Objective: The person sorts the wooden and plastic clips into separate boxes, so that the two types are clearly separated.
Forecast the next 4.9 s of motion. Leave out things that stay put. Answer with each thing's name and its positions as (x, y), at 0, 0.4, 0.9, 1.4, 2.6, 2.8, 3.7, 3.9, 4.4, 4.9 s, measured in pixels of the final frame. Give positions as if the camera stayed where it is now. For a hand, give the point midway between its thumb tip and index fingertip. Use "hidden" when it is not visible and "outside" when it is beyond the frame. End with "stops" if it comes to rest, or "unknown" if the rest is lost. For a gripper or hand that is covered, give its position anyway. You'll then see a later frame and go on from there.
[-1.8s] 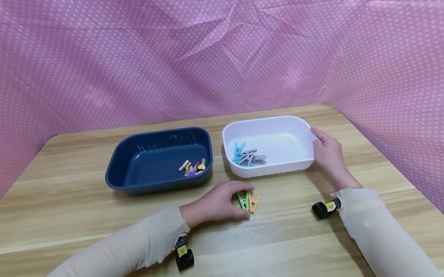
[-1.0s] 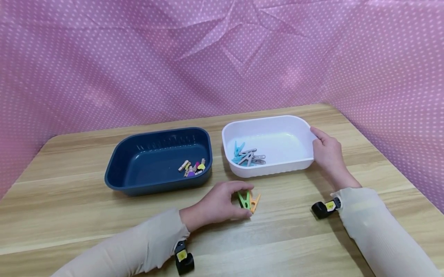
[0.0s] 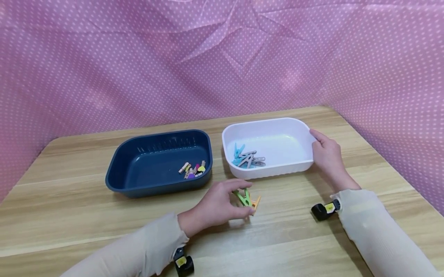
green plastic clip: (246, 199) (245, 194) (247, 186) (245, 175) (250, 152) (251, 154) (258, 165) stops
left hand: (250, 196) (251, 193) (253, 186) (251, 171) (252, 148) (252, 148) (257, 167) (261, 174) (263, 187) (264, 199)

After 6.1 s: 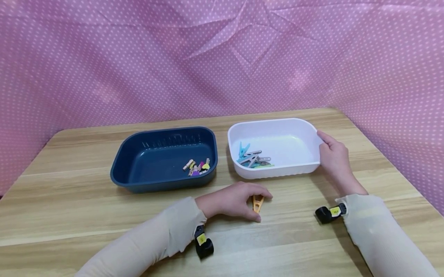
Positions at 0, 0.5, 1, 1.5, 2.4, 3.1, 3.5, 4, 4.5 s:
orange plastic clip: (257, 204) (258, 203) (258, 204) (260, 205) (265, 200) (265, 186) (263, 181) (258, 172) (255, 163)
left hand: (263, 208) (263, 207) (265, 209) (267, 209) (271, 199) (271, 186) (268, 179) (263, 169) (260, 160)

